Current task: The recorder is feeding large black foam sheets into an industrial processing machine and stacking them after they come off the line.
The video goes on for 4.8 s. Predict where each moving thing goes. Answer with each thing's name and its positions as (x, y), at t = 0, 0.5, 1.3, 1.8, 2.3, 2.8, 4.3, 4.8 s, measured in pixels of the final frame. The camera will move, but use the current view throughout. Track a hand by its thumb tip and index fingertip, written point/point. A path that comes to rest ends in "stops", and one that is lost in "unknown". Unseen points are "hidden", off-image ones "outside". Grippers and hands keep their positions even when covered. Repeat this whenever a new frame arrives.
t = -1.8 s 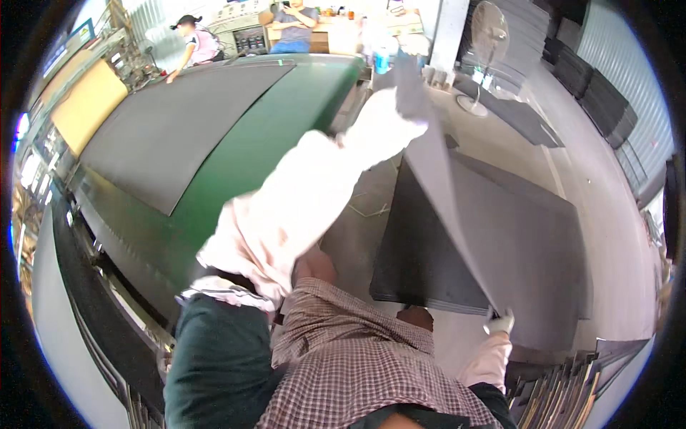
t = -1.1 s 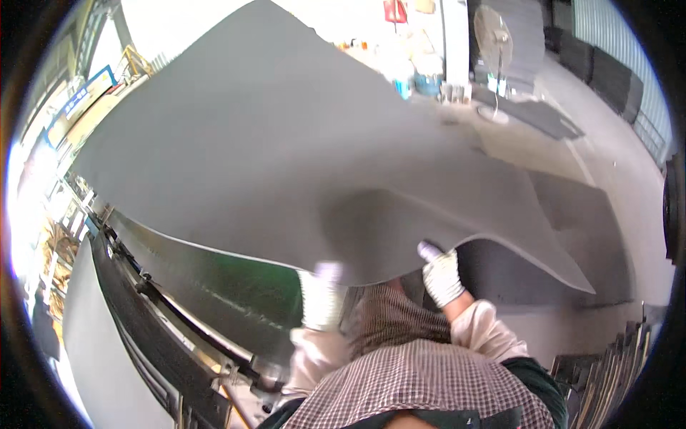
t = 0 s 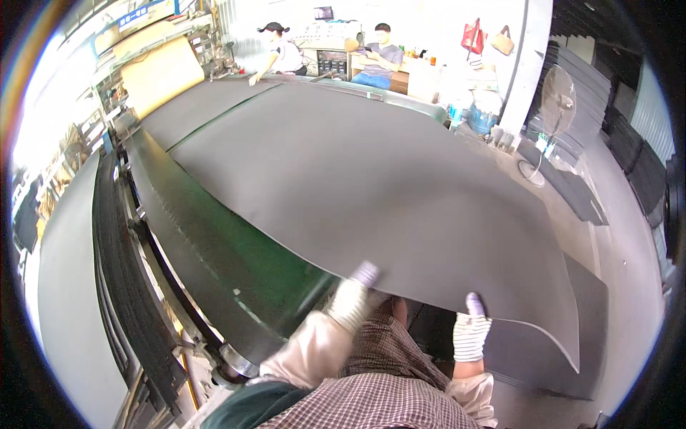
large black foam sheet: (370, 188) (422, 222) (387, 174) (394, 144) (394, 144) hidden hidden hidden
large black foam sheet: (536, 359) (536, 359) (489, 319) (508, 292) (477, 218) (380, 165) (436, 230) (391, 223)
left hand: (367, 264)/(373, 261) (352, 277)/(353, 271) (412, 231)/(419, 199) (449, 310)/(450, 328) (403, 112)/(386, 108) (388, 280)/(379, 270) (359, 264)/(364, 261) (284, 242)/(279, 249)
right hand: (469, 306)/(474, 297) (434, 300)/(440, 291) (457, 350)/(451, 365) (493, 333)/(490, 338) (559, 378)/(555, 372) (461, 312)/(454, 302) (489, 302)/(493, 297) (460, 353)/(460, 355)

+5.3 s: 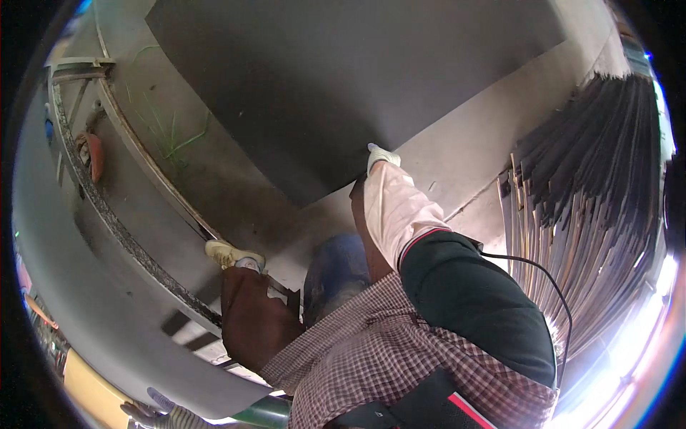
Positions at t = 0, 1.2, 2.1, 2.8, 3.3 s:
large black foam sheet: (343, 70) hidden hidden outside outside
left hand: (149, 394)/(124, 411) outside (209, 411)/(202, 404) (202, 419)/(194, 409) (219, 420)/(213, 405)
right hand: (367, 149)/(380, 159) (466, 290)/(462, 260) (352, 407)/(363, 397) outside (309, 419)/(295, 410)

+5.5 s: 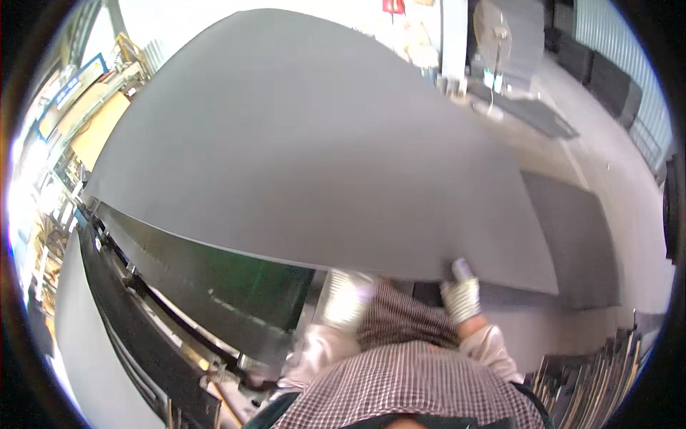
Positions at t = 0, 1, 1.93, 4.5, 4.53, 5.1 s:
large black foam sheet: (322, 161) (304, 164) (398, 207) (120, 136) stops
large black foam sheet: (577, 241) (577, 241) (577, 241) (297, 163) (300, 163) (305, 167)
left hand: (295, 262)/(308, 247) (307, 233)/(311, 230) (307, 249)/(308, 257) (292, 240)/(289, 236) (296, 241)/(294, 236) (312, 227)/(316, 224)
right hand: (455, 261)/(453, 259) (483, 237)/(480, 233) (459, 290)/(460, 288) (475, 246)/(481, 239) (474, 246)/(482, 237) (518, 239)/(505, 232)

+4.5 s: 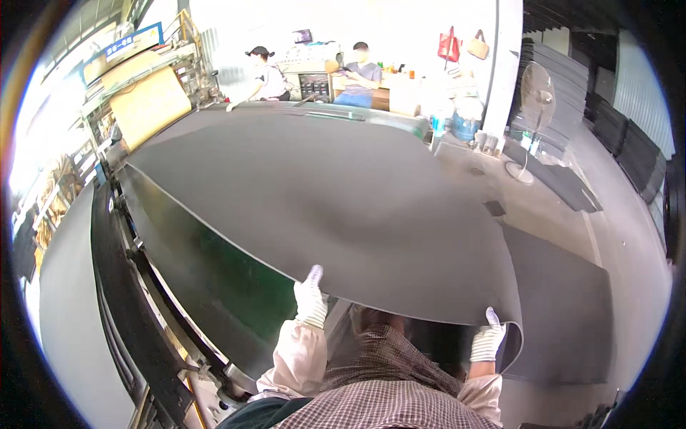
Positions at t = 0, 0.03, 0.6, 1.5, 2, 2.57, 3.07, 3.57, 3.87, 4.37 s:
large black foam sheet: (343, 198) (346, 199) (348, 203) (420, 238) (376, 213) (254, 150) stops
large black foam sheet: (557, 306) (557, 306) (557, 306) (557, 306) (510, 315) (504, 295) (525, 254) (353, 209) (329, 199) (357, 214)
left hand: (320, 270)/(317, 265) (324, 272)/(322, 267) (342, 263)/(346, 260) (364, 279)/(362, 284) (319, 245)/(306, 235) (439, 326)/(433, 347) (485, 219)/(463, 206) (334, 303)/(315, 284) (337, 295)/(334, 287) (355, 301)/(348, 294)
right hand: (489, 313)/(497, 307) (489, 313)/(498, 305) (531, 313)/(520, 305) (410, 332)/(414, 319) (459, 365)/(458, 373) (474, 349)/(470, 355) (559, 331)/(550, 331) (478, 328)/(472, 327) (492, 332)/(482, 326) (485, 300)/(492, 298)

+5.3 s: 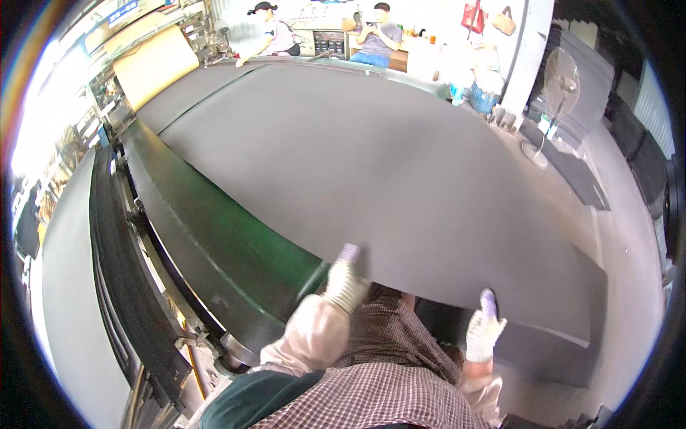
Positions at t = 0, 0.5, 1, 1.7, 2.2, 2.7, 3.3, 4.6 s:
large black foam sheet: (359, 172) (444, 198) (473, 195) (207, 98) (207, 98) (207, 98) (207, 98) hidden
large black foam sheet: (541, 359) (541, 359) (509, 291) (557, 228) (471, 211) (502, 196) (428, 153) (377, 183)
left hand: (353, 243)/(365, 244) (309, 227)/(302, 218) (422, 214)/(426, 188) (482, 275)/(473, 279) (175, 87)/(175, 73) (371, 263)/(366, 246) (375, 243)/(377, 241) (333, 245)/(325, 248)
right hand: (489, 301)/(486, 298) (469, 323)/(466, 324) (465, 335)/(459, 350) (518, 307)/(515, 312) (541, 366)/(537, 360) (496, 307)/(483, 295) (500, 295)/(515, 287) (483, 345)/(482, 347)

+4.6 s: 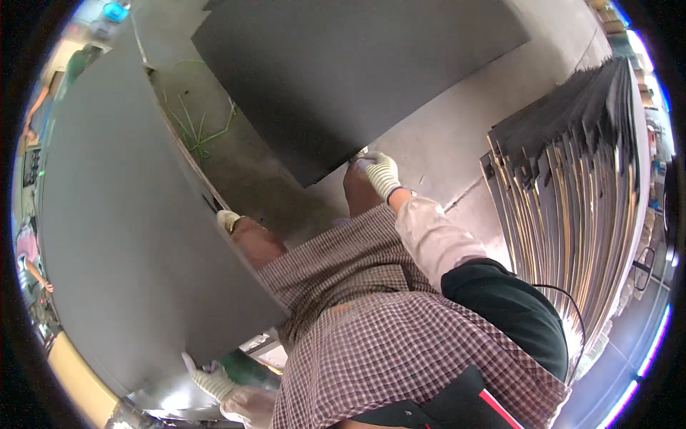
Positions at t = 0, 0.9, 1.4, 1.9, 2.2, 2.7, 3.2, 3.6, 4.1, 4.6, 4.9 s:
large black foam sheet: (348, 70) (335, 65) (308, 5) (110, 253) (93, 315) (113, 311) (113, 302) (109, 299) (129, 226) (99, 150) (99, 150)
large black foam sheet: hidden hidden (463, 392) (463, 392) (463, 392) (463, 392) (463, 392) (463, 392) (463, 392) (340, 57) (318, 41)
left hand: (192, 330)/(197, 324) (281, 184)/(273, 179) (171, 90)/(165, 96) outside (191, 372)/(182, 355) (201, 353)/(198, 338) (181, 357)/(181, 321) (192, 343)/(190, 325) (175, 357)/(181, 355) (152, 212)/(126, 210) (305, 165)/(316, 174)
right hand: (392, 145)/(394, 142) (359, 137)/(361, 148) (420, 59)/(409, 60) (371, 184)/(364, 156) (334, 220)/(310, 196) (246, 242)/(259, 212) (284, 278)/(290, 248) (304, 253)/(291, 239) (365, 155)/(368, 154) (364, 134)/(376, 148) (368, 117)/(372, 122)

